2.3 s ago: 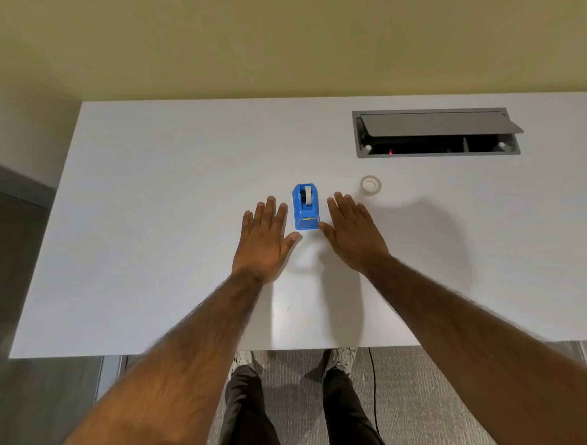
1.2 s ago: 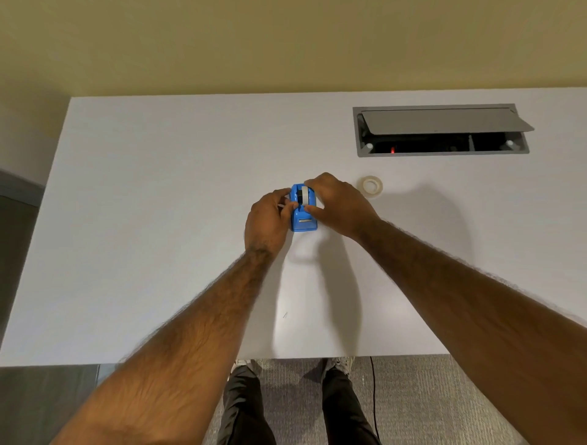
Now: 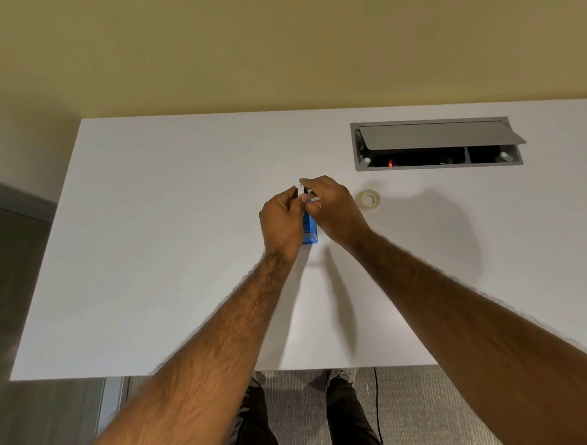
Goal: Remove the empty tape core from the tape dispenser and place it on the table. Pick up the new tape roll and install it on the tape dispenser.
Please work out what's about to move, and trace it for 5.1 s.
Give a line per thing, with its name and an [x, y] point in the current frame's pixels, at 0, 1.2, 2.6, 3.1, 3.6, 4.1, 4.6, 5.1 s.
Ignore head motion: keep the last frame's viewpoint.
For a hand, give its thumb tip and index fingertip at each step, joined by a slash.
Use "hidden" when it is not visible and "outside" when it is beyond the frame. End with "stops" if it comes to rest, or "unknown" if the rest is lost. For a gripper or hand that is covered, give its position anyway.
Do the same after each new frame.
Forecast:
empty white tape core: [301, 191] [298, 183] [300, 164] stops
new beige tape roll: [369, 199] [369, 199] [369, 199] [369, 199] [363, 198] [358, 201] [309, 190] [304, 190]
black dispenser spindle: [306, 191] [309, 190] [307, 195] [300, 197] [292, 198] [294, 195] [298, 190] [298, 191]
left hand: [301, 195]/[306, 205] [300, 188]/[292, 176] [297, 200]/[302, 186] [294, 202]/[297, 192] [286, 205]/[290, 194] [288, 202]/[290, 188] [293, 195]/[296, 183] [294, 199]/[298, 187]
right hand: [310, 195]/[307, 180] [311, 194]/[306, 190] [311, 200]/[308, 193] [310, 202]/[308, 189] [359, 211]/[365, 194] [356, 213]/[357, 196] [310, 197]/[309, 177] [301, 199]/[305, 179]

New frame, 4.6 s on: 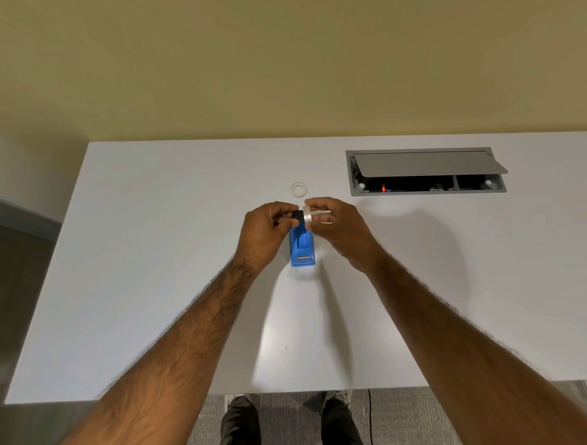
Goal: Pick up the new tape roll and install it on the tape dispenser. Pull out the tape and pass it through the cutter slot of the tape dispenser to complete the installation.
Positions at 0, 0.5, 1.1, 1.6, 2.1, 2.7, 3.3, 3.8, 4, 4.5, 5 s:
new beige tape roll: [307, 217] [303, 217] [304, 220] [305, 223] [306, 227] [303, 228] [301, 232] stops
black dispenser spindle: [297, 216] [297, 217] [298, 219] [299, 221] [301, 227] [299, 229] stops
left hand: [292, 221]/[295, 209] [293, 224]/[297, 213] [291, 228]/[295, 216] [292, 230]/[298, 220] [292, 233]/[297, 217] [286, 242]/[287, 229] [289, 239]/[287, 226] [292, 240]/[289, 227] [293, 240]/[289, 227] [302, 238]/[292, 220] [304, 241]/[300, 223]
right hand: [309, 223]/[308, 204] [300, 226]/[304, 206] [300, 225]/[301, 206] [306, 222]/[301, 209] [306, 242]/[303, 220] [303, 238]/[300, 216] [299, 242]/[299, 222] [300, 245]/[300, 225] [303, 244]/[302, 222] [305, 231]/[305, 225] [304, 227]/[305, 227]

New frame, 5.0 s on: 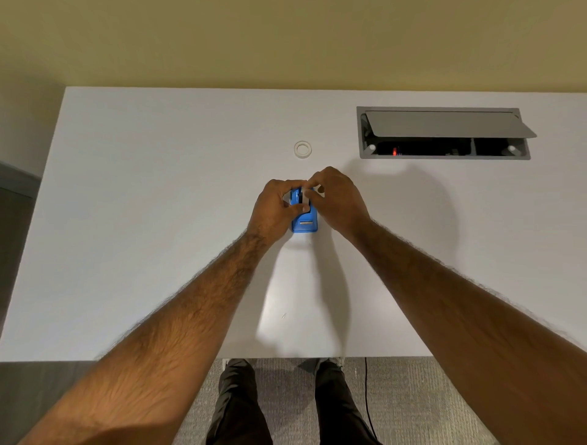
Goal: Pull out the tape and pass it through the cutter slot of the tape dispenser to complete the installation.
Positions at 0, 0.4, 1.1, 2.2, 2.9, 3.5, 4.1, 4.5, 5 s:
right hand: [308, 189]/[309, 190] [308, 183]/[308, 188] [309, 179]/[309, 184] [312, 178]/[312, 183] [310, 178]/[313, 184] [311, 179]/[314, 185] [311, 183]/[315, 188] stops

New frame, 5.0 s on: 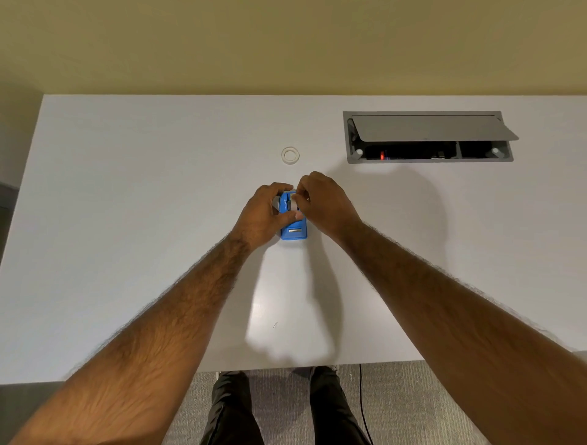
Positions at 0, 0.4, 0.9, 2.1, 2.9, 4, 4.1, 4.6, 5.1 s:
right hand: [297, 192]/[304, 196] [297, 186]/[302, 191] [295, 187]/[303, 192] [297, 191]/[304, 197] [297, 184]/[303, 191] [294, 188]/[306, 195] [294, 186]/[306, 194] [297, 186]/[301, 192] [297, 188]/[298, 185]

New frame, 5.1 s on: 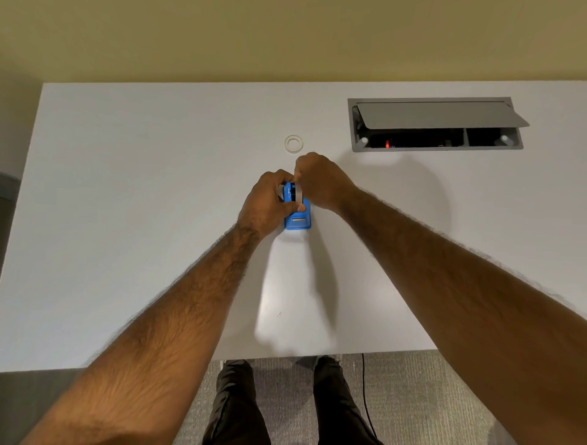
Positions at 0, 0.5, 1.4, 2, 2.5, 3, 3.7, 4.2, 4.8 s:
left hand: [305, 208]/[293, 185] [304, 208]/[293, 186] [304, 209]/[293, 184] [282, 188]/[293, 183] [295, 185]/[295, 183] [296, 186]/[295, 182] [295, 186]/[294, 182] [286, 192]/[293, 182] [282, 190]/[291, 181]
right hand: [301, 177]/[301, 174] [301, 179]/[304, 183] [304, 173]/[305, 180] [301, 188]/[304, 190] [317, 208]/[311, 207] [300, 200]/[300, 212] [296, 202]/[297, 210] [299, 209]/[298, 210] [301, 213]/[297, 213]

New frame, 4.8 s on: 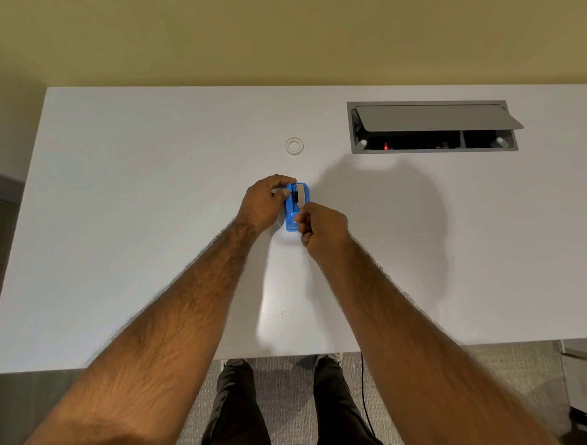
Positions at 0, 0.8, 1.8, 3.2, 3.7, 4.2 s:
right hand: [302, 214]/[298, 214] [300, 225]/[299, 229] [302, 225]/[299, 228] [311, 213]/[306, 217] [313, 206]/[310, 217] [315, 215]/[310, 213]

